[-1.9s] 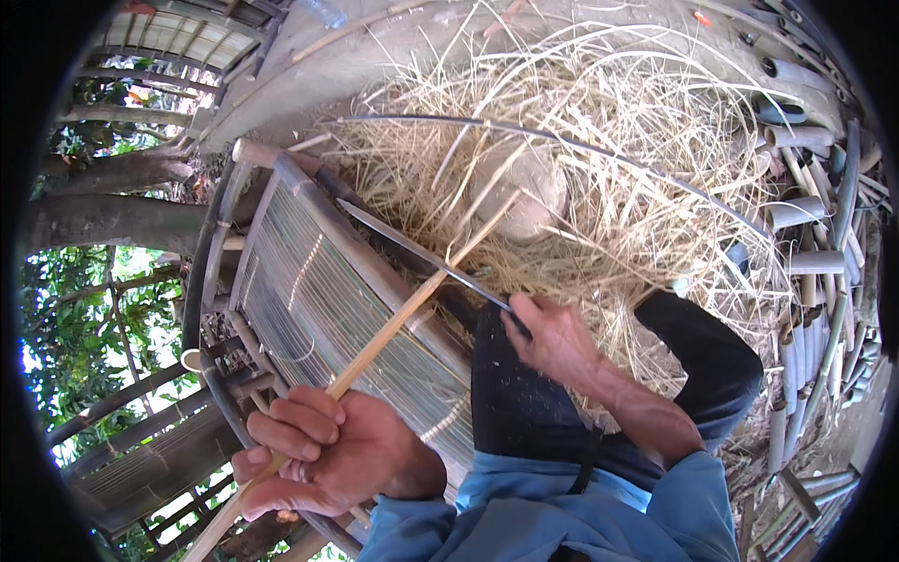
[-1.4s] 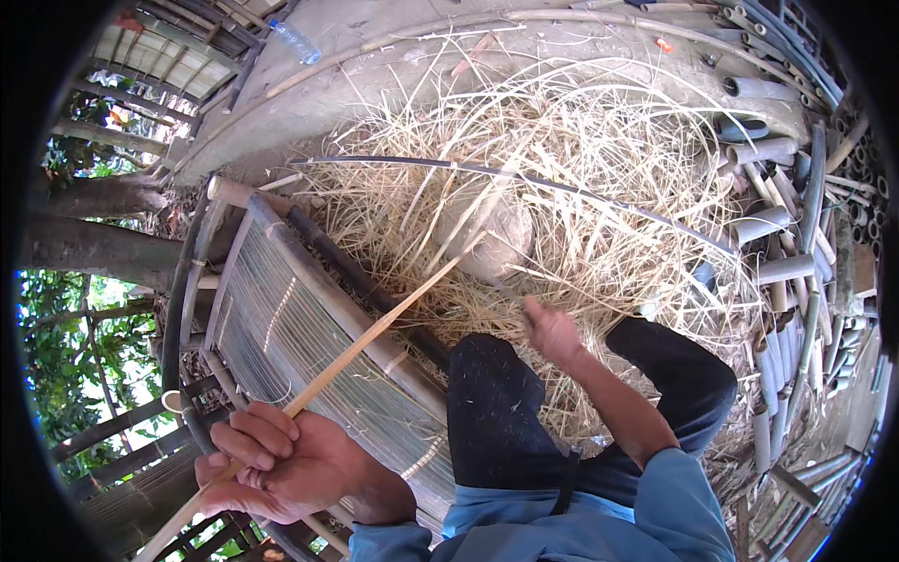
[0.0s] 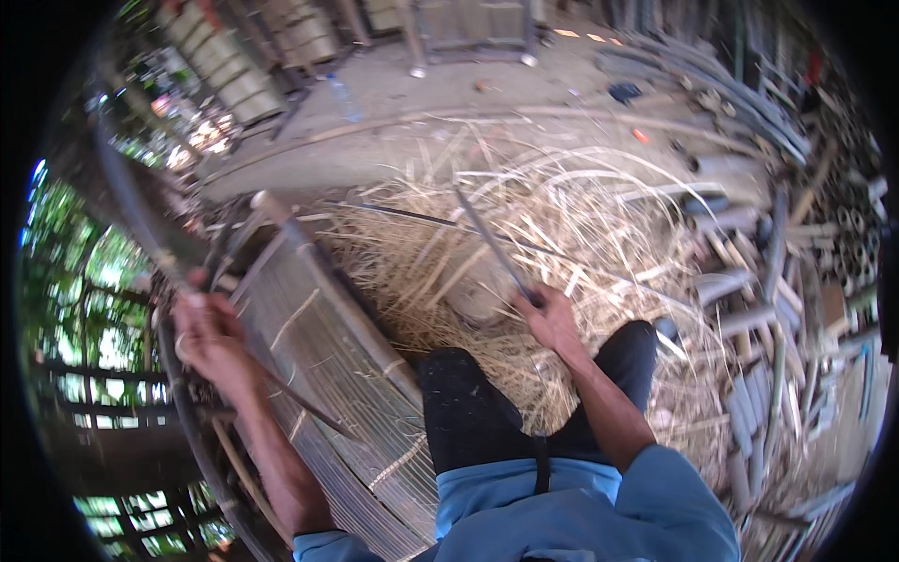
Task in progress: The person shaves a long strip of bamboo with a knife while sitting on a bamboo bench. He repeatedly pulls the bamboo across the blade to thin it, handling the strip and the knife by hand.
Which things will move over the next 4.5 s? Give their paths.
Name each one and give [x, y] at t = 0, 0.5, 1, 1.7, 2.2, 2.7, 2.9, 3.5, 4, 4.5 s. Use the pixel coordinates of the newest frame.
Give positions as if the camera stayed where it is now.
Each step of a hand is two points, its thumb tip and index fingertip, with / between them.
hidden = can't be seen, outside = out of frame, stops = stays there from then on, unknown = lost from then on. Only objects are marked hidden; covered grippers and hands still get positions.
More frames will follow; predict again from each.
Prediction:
long bamboo strip: [190, 291] [363, 353] [401, 327] [484, 309] [449, 323] [425, 334] [418, 329] [417, 322] [433, 332] [418, 342]
large knife with black handle: [497, 250] [426, 290] [405, 400] [519, 157] [449, 420] [458, 467] [455, 464] [456, 470] [463, 467] [463, 462]
left hand: [208, 289]/[208, 272] [387, 404]/[379, 381] [425, 435]/[424, 416] [446, 506]/[451, 503] [453, 458]/[457, 445] [427, 460]/[434, 440] [422, 459]/[425, 440] [432, 461]/[435, 436] [441, 462]/[445, 432] [426, 459]/[434, 435]
right hand: [521, 297]/[530, 297] [469, 334]/[497, 329] [443, 391]/[479, 363] [546, 207]/[565, 218] [477, 428]/[510, 398] [558, 406]/[578, 364] [597, 424]/[623, 388] [622, 424]/[618, 422] [625, 417]/[626, 412] [506, 456]/[491, 434]

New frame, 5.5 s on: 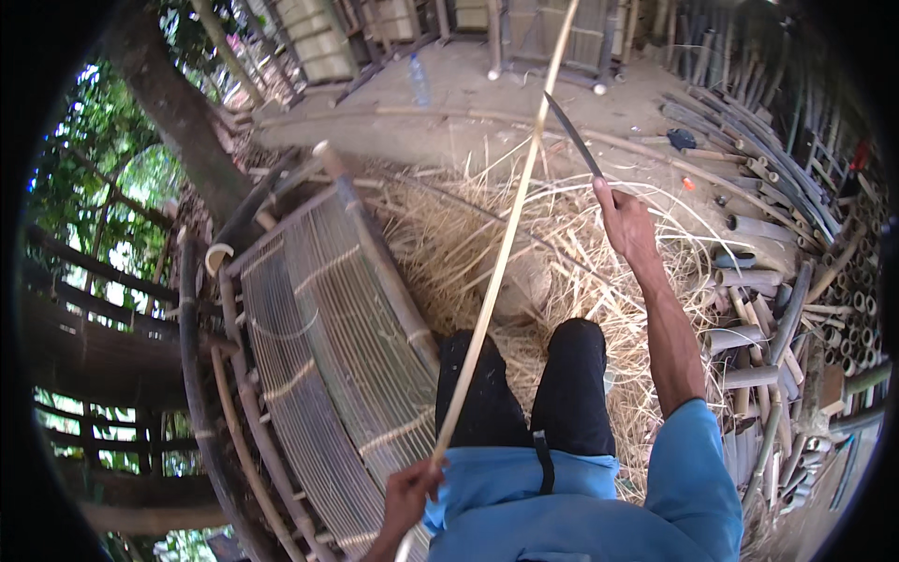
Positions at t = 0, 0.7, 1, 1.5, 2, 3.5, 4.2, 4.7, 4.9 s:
long bamboo strip: [499, 274] [502, 302] [490, 343] [475, 345] [499, 345] [498, 353] [374, 393] [352, 427] [347, 447]
large knife with black handle: [577, 140] [568, 199] [501, 285] [470, 386] [544, 241] [565, 225] [523, 284] [472, 358] [514, 389]
left hand: [436, 463]/[446, 460] [449, 476]/[446, 466] [455, 451]/[458, 437] [465, 435]/[469, 419] [443, 499]/[448, 487] [413, 476]/[413, 468] [220, 457]/[237, 429] [204, 534]/[227, 506] [228, 543]/[252, 512]
right hand: [589, 192]/[600, 217] [581, 227]/[598, 253] [534, 309]/[554, 318] [498, 399]/[528, 389] [566, 270]/[583, 274] [563, 241]/[561, 265] [496, 307]/[490, 335] [485, 410]/[488, 395] [511, 443]/[514, 406]

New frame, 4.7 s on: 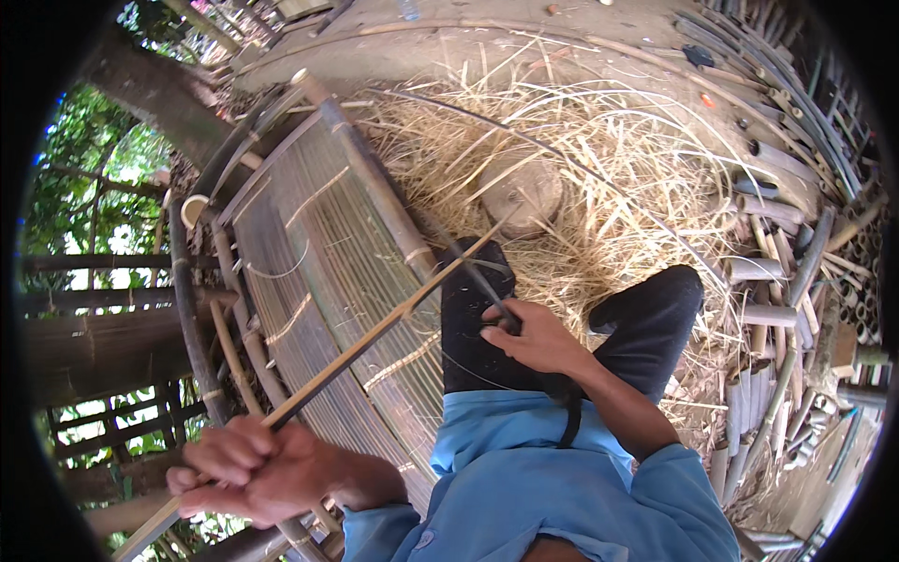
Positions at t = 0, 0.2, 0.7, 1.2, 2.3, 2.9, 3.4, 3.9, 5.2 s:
long bamboo strip: [326, 375] [319, 401] [360, 415] [377, 409] [377, 381] [396, 397] [388, 400] [416, 365] [414, 386]
large knife with black handle: [475, 275] [524, 310] [445, 284] [423, 376] [548, 234] [380, 405] [412, 328] [483, 289] [449, 293]
left hand: [185, 522]/[198, 489] [205, 530]/[221, 493] outside/[277, 542] outside/[288, 550] [238, 557]/[265, 518] outside outside outside outside
right hand: [491, 335]/[495, 317] [522, 374]/[525, 330] [505, 350]/[516, 326] [484, 406]/[487, 388] [552, 269]/[556, 260] [485, 412]/[492, 398] [498, 380]/[492, 366] [526, 312]/[531, 301] [515, 342]/[524, 332]

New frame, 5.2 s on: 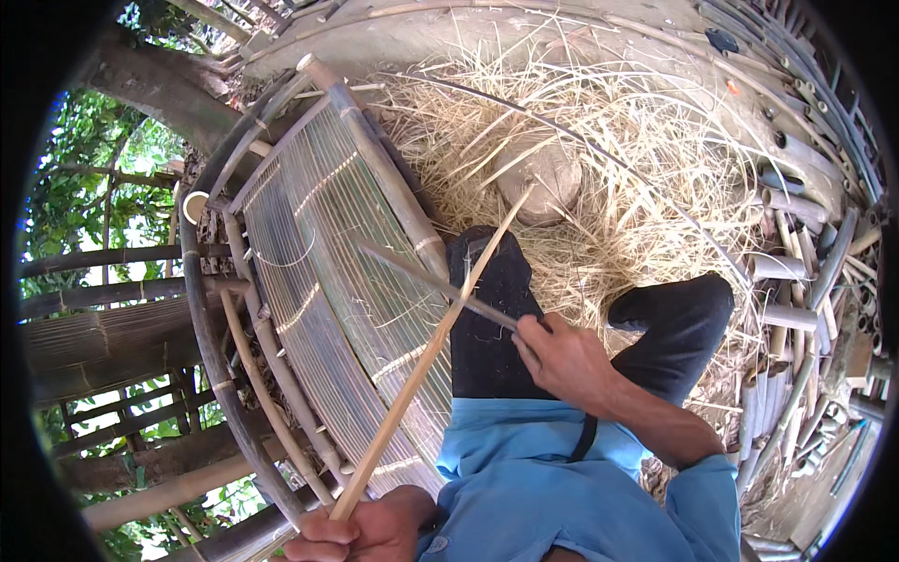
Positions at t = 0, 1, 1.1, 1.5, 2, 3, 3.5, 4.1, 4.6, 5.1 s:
long bamboo strip: [405, 398] [421, 392] [420, 403] [432, 373] [381, 355] [424, 275] [431, 271] [398, 262] [401, 265] [395, 269]
large knife with black handle: [449, 291] [374, 438] [447, 362] [488, 256] [557, 223] [491, 211] [543, 201] [472, 197] [497, 201] [523, 218]
left hand: outside outside outside outside [218, 525]/[243, 496] [155, 301]/[218, 277] [161, 280]/[223, 261] [161, 271]/[231, 256] [160, 263]/[221, 269] [157, 277]/[210, 282]
right hand: [520, 343]/[530, 333] [510, 415]/[510, 397] [520, 376]/[528, 364] [541, 295]/[545, 284] [567, 252]/[573, 237] [540, 237]/[542, 229] [564, 235]/[567, 229] [522, 240]/[528, 232] [526, 242]/[530, 234] [541, 243]/[544, 236]

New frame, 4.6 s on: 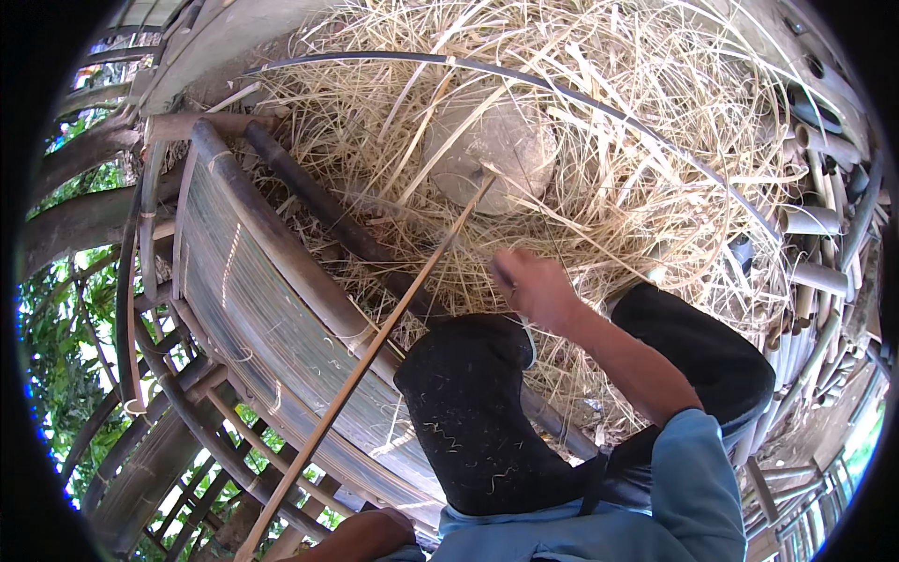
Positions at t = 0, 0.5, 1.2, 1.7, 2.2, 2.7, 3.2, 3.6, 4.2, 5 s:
long bamboo strip: [337, 405] [334, 402] [343, 406] [349, 397] [324, 398] [318, 403] [245, 493] outside [348, 455] [348, 455]
large knife with black handle: [438, 235] [485, 228] [393, 279] [515, 202] [434, 236] [444, 244] [574, 156] [594, 152] [533, 189] [599, 206]
thin curved bamboo shaving: [237, 355] [237, 355] [237, 355] [237, 355] [237, 355] [237, 355] [237, 355] [237, 355] [237, 355] [254, 342]
right hand: [492, 288]/[496, 276] [517, 261]/[519, 249] [480, 301]/[486, 287] [528, 243]/[536, 235] [494, 283]/[501, 274] [507, 281]/[509, 267] [587, 208]/[594, 197] [599, 219]/[617, 215] [563, 262]/[591, 259] [614, 291]/[634, 281]

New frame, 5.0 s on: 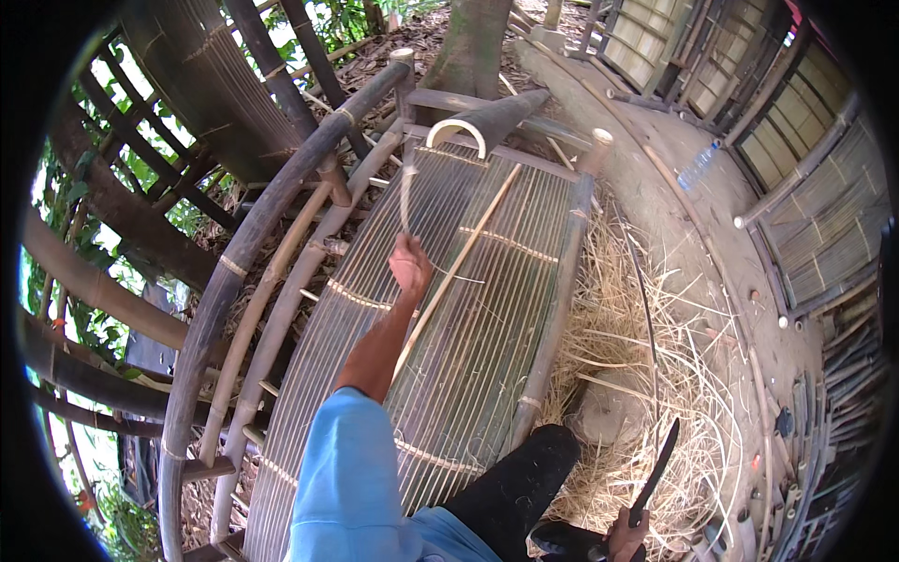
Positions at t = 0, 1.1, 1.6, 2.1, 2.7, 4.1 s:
long bamboo strip: [414, 334] [370, 405] [324, 397] [336, 401] [297, 381] [297, 382]
large knife with black handle: [655, 475] [649, 462] [646, 460] [649, 463] [642, 460] [488, 434]
thin curved bamboo shaving: [419, 256] [529, 472] stops
left hand: [421, 242]/[415, 240] [346, 462]/[338, 453] [307, 442]/[304, 433] [322, 434]/[323, 428] [290, 417]/[291, 415] [270, 491]/[243, 491]
right hand: [625, 506]/[627, 511] [615, 496]/[620, 501] [610, 494]/[616, 499] [614, 497]/[618, 503] [610, 494]/[616, 499] [536, 432]/[544, 411]

